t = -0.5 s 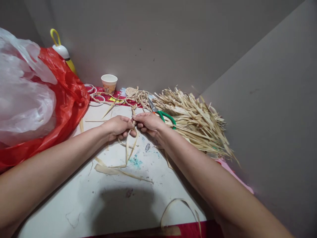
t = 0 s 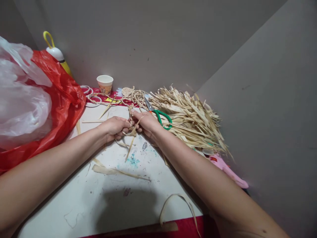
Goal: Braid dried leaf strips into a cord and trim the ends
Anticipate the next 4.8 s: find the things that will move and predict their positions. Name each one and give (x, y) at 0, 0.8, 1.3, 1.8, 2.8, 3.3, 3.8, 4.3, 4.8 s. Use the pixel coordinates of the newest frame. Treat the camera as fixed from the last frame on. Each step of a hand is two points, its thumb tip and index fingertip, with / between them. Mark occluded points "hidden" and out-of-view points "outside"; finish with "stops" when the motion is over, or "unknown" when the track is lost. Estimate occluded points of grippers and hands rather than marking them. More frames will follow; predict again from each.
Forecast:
long wide dried leaf strip: (117, 172) (117, 172) (117, 172) (117, 172) (156, 172) (154, 155) (164, 157) (160, 163) (158, 165)
thin curved leaf strip: (179, 196) (179, 196) (175, 202) hidden hidden hidden hidden hidden hidden
right hand: (128, 112)/(132, 122) (184, 7)/(169, 44) (182, 199)/(178, 192) (195, 177)/(173, 167) (153, 134)/(158, 129) (139, 122)/(142, 119) (147, 124)/(146, 118) (135, 128)/(134, 125) (134, 124)/(135, 126)

